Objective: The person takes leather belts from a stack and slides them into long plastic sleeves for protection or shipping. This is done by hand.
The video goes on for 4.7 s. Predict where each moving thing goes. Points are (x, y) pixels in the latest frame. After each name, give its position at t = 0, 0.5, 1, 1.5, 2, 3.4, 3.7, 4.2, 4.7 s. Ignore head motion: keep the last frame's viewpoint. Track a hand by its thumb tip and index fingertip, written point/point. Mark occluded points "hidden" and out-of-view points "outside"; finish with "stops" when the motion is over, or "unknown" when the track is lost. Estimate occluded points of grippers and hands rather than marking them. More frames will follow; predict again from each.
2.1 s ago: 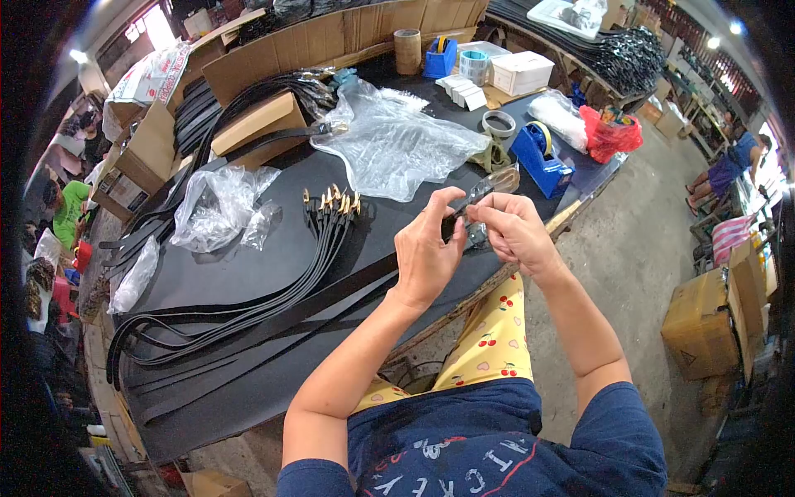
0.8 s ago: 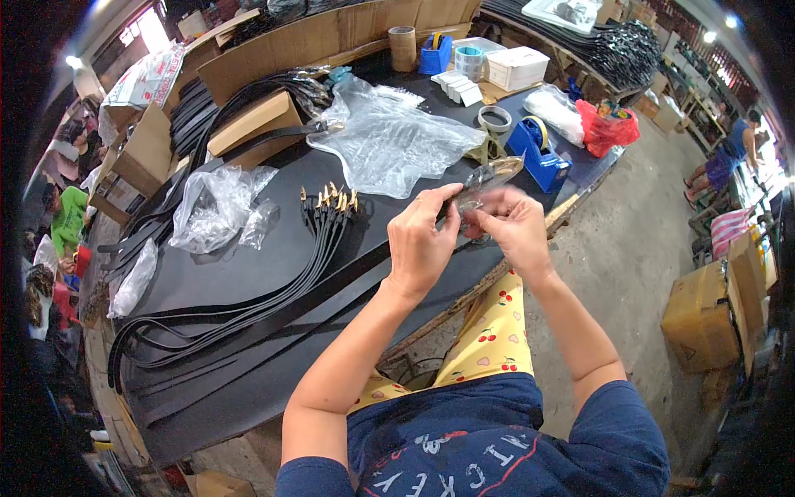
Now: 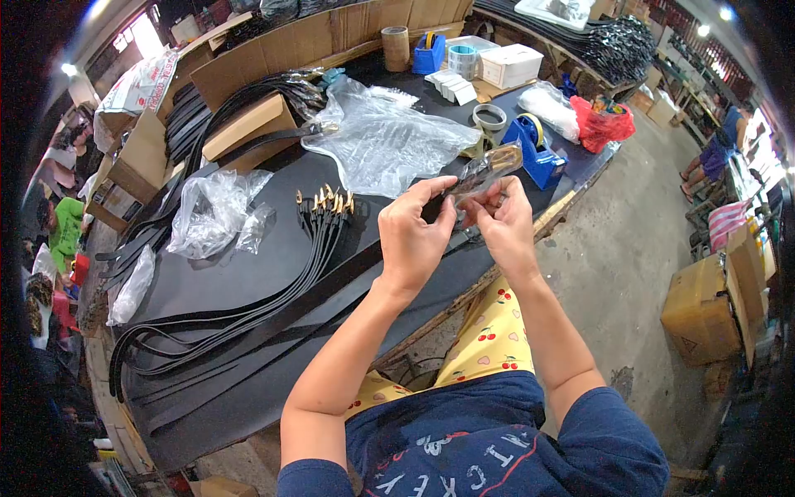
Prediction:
black leather belt with gold buckle: (342, 275) (338, 279) (339, 280) (340, 277) (339, 285) (334, 293) (323, 308) (292, 327) (292, 327)
small clear plastic sleeve: (489, 170) (495, 171) (510, 191) (497, 161) (508, 180) (507, 162) (463, 195) (464, 212) (464, 212)
left hand: (448, 199)/(450, 179) (452, 201)/(452, 182) (472, 217)/(473, 199) (457, 198)/(456, 179) (468, 212)/(468, 196) (144, 393)/(143, 368) (128, 411)/(123, 390) (153, 378)/(137, 351) (241, 288)/(244, 255)
right hand: (470, 203)/(487, 193) (475, 205)/(499, 193) (482, 214)/(509, 194) (485, 218)/(479, 207) (478, 213)/(478, 212) (515, 150)/(503, 149) (461, 191)/(461, 187) (470, 195)/(477, 165) (455, 232)/(446, 220)

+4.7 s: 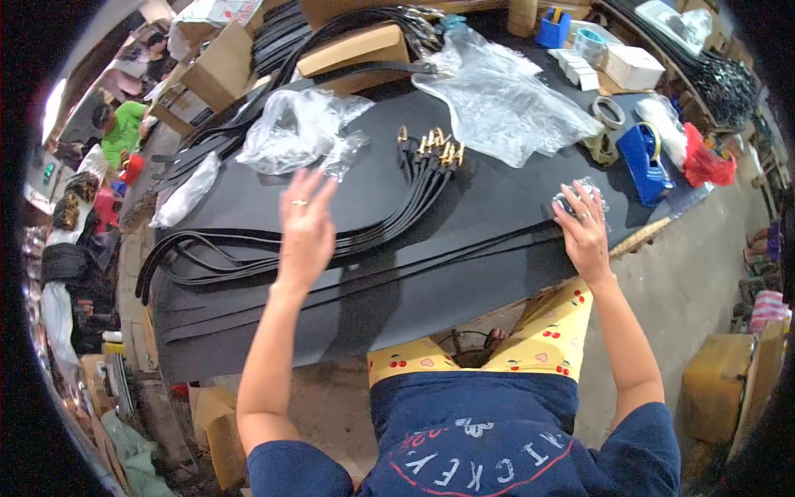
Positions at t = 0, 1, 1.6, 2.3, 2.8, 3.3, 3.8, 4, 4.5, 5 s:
small clear plastic sleeve: (342, 157) (341, 149) (469, 222) (465, 247) (467, 214) (451, 207) (420, 199) (370, 206) (353, 220) (337, 195)
black leather belt with gold buckle: hidden hidden hidden hidden hidden hidden hidden hidden (289, 272) (289, 319)
left hand: (320, 216)/(334, 182) (355, 162)/(333, 149) (459, 248)/(457, 208) (473, 246)/(475, 220) (446, 215)/(444, 200) (457, 212)/(464, 223) (429, 206)/(429, 215) (382, 209)/(387, 220) (361, 221)/(368, 225) (346, 197)/(354, 205)
right hand: (563, 220)/(559, 205) (549, 259)/(550, 253) (493, 235)/(494, 216) (495, 237)/(493, 216) (510, 228)/(510, 221) (500, 222)/(493, 206) (485, 207)/(482, 197) (462, 184)/(468, 181) (449, 177)/(457, 192) (444, 190)/(418, 152)

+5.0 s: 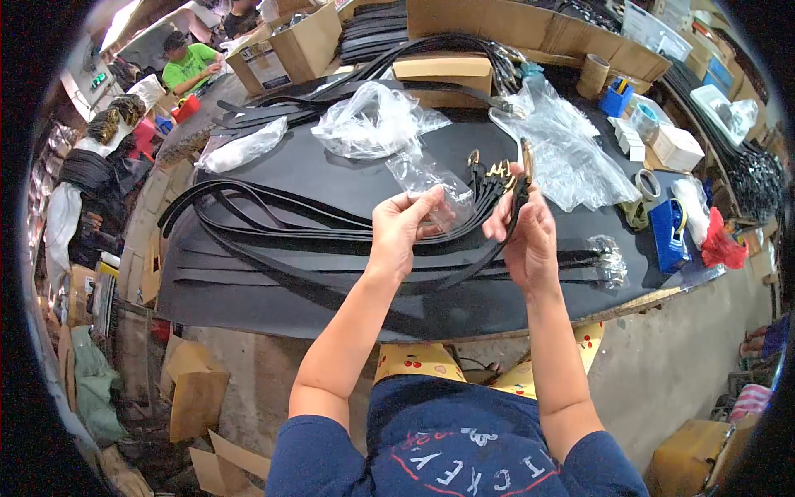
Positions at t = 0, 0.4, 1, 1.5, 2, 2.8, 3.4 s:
small clear plastic sleeve: (430, 186) (426, 164) (438, 162) (448, 169) (432, 171) (448, 174) (462, 166)
black leather belt with gold buckle: (342, 286) (363, 297) (368, 293) (367, 284) (367, 286) (369, 288) (372, 299)
left hand: (436, 191)/(439, 200) (416, 154)/(423, 159) (431, 150)/(430, 157) (451, 181)/(454, 183) (436, 182)/(434, 177) (455, 218)/(454, 180) (466, 218)/(465, 180)
right hand: (533, 204)/(512, 172) (487, 208)/(475, 187) (453, 215)/(454, 190) (456, 221)/(480, 175) (459, 231)/(463, 227) (465, 233)/(479, 199) (495, 223)/(480, 202)

